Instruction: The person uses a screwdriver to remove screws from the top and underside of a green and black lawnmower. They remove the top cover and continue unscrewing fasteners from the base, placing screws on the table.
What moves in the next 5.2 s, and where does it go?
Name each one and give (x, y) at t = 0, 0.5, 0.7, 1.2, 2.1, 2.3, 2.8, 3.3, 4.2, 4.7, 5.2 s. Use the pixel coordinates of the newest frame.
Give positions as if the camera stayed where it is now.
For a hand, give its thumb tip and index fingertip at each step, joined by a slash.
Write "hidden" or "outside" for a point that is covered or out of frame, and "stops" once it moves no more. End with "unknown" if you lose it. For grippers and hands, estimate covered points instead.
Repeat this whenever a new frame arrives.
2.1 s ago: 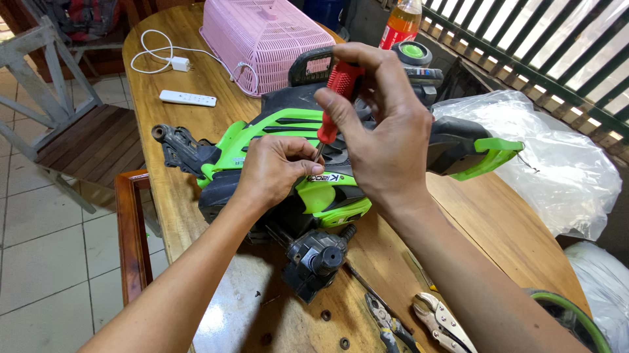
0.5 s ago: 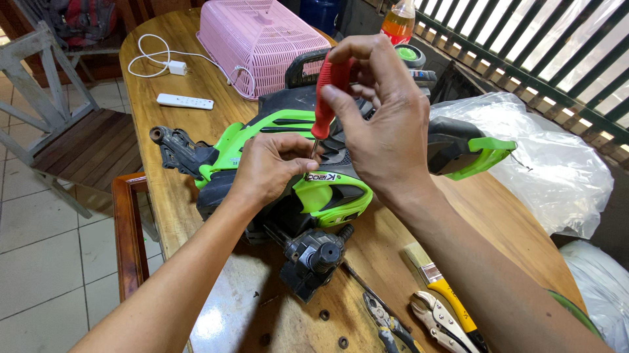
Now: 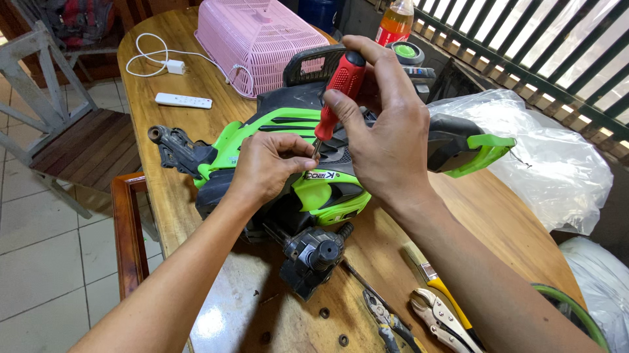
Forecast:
red-handled screwdriver: (334, 104) (338, 99) (335, 99) (324, 87) (325, 87) (324, 88) (328, 88) (328, 90) (322, 91) (321, 92) (329, 92)
left hand: (313, 167)/(313, 156) (313, 163)/(318, 152) (315, 162)/(317, 155) (307, 153)/(309, 153) stops
right hand: (326, 90)/(347, 38) (336, 80)/(357, 31) (329, 80)/(353, 32) (341, 123)/(349, 109) (308, 179)/(311, 168) (312, 173)/(312, 166) (336, 181)/(340, 178) (365, 204)/(371, 200) (386, 268)/(388, 267) (384, 269)/(387, 269) (388, 203)/(387, 211)

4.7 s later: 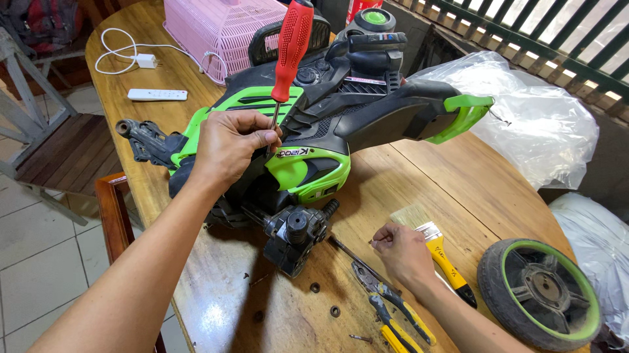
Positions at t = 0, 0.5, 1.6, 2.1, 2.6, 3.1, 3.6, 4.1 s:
red-handled screwdriver: (286, 69) (293, 68) (354, 74) (364, 76) (366, 77) (355, 84) (348, 79) (344, 77)
left hand: (276, 134)/(278, 131) (277, 135)/(279, 130) (283, 138)/(285, 131) (281, 139)/(285, 131) (282, 139)/(285, 131) (283, 141)/(286, 135) (288, 135)/(290, 125) (331, 139)/(334, 136)
right hand: (374, 244)/(378, 243) (370, 177)/(370, 186) (327, 91)/(327, 89) (337, 97)/(342, 93) (336, 96)/(341, 95) (321, 105)/(345, 94) (317, 102)/(336, 91) (316, 99)/(335, 88)

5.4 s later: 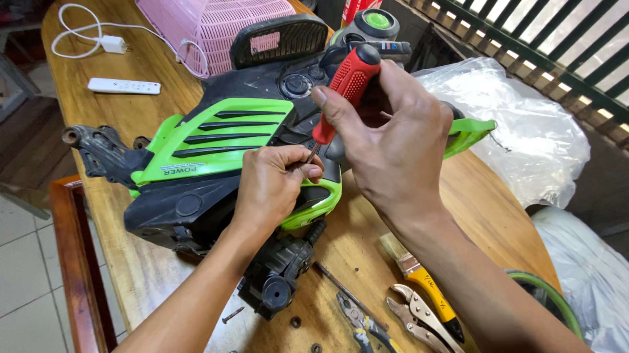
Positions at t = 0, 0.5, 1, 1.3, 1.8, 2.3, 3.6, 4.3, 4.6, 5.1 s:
red-handled screwdriver: (337, 104) (342, 103) (342, 107) (339, 100) (339, 104) (335, 103) (309, 114) (298, 102) (355, 103) (374, 111)
green and black lawnmower body: (295, 152) (293, 151) (297, 155) (297, 152) (294, 161) (293, 159) (287, 167) (297, 166) stops
left hand: (312, 166)/(317, 165) (312, 167)/(317, 163) (314, 169)/(318, 168) (313, 167)/(318, 166) (315, 172)/(318, 170) (314, 171)/(318, 171) (321, 151)/(327, 121) (322, 147)/(317, 141) (305, 176)/(311, 134) (284, 170)/(305, 155)
right hand: (317, 87)/(337, 88) (340, 97)/(361, 53) (345, 78)/(369, 51) (362, 80)/(358, 44) (358, 78)/(352, 21) (337, 90)/(352, 11) (318, 83)/(293, 9) (303, 108)/(280, 55) (367, 73)/(368, 27) (410, 83)/(415, 34)

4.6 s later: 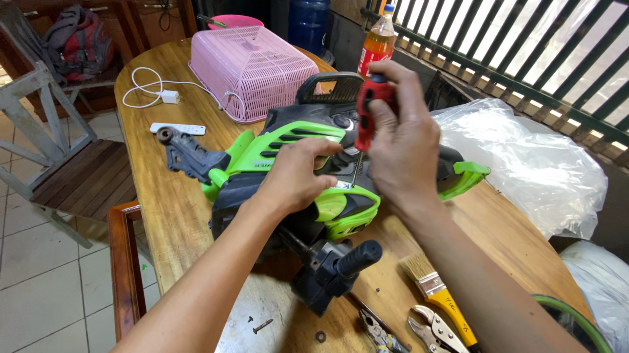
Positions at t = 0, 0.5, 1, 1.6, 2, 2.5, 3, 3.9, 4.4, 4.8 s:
red-handled screwdriver: (367, 122) (381, 128) (364, 128) (359, 128) (363, 128) stops
left hand: (329, 185)/(334, 152) (313, 178)/(329, 167) (330, 188)/(331, 177) stops
right hand: (374, 102)/(373, 74) (405, 108)/(405, 77) (366, 115)/(372, 77) (367, 109)/(360, 71) (361, 115)/(367, 82) (367, 108)/(370, 74) (370, 104)/(367, 75) (361, 107)/(366, 80) (365, 108)/(366, 84) (368, 109)/(371, 81)

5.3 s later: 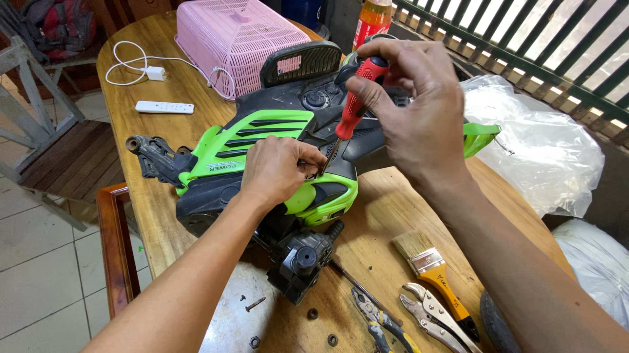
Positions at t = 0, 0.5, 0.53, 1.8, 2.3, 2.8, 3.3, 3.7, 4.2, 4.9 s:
red-handled screwdriver: (355, 106) (357, 106) (357, 105) (324, 75) (307, 69) (301, 69) (301, 69) (304, 70) (317, 74) (332, 85)
left hand: (313, 169)/(323, 158) (307, 168)/(323, 159) (308, 169)/(323, 159) (307, 139)/(309, 145) (307, 137)/(311, 143) (307, 137)/(311, 143) (307, 136)/(311, 143) (307, 136)/(310, 143) (307, 139)/(309, 145) (306, 144)/(308, 149)
right hand: (352, 84)/(361, 53) (360, 80)/(361, 49) (363, 81)/(364, 44) (326, 172)/(331, 167) (311, 176)/(316, 163) (306, 169)/(309, 168) (327, 168)/(327, 180) (376, 204)/(378, 214) (379, 243)/(382, 240) (379, 271)/(383, 264)

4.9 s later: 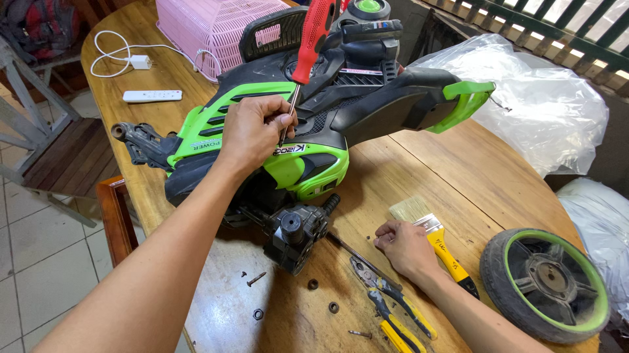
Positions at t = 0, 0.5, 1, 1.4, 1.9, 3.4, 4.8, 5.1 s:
red-handled screwdriver: (309, 51) (316, 53) (357, 88) (366, 89) (381, 91) (365, 174) (368, 214) (369, 215)
left hand: (289, 116)/(291, 121) (291, 114)/(293, 120) (296, 121)/(300, 122) (297, 116)/(300, 112) (300, 122)/(301, 116) (255, 134)/(267, 114) (278, 182)/(291, 167) (289, 204)/(304, 174)
right hand: (376, 241)/(381, 235) (375, 206)/(375, 208) (330, 91)/(329, 100) (349, 82)/(339, 104) (379, 76)/(358, 110) (379, 182)/(356, 168) (374, 209)/(356, 197) (377, 213)/(360, 204)

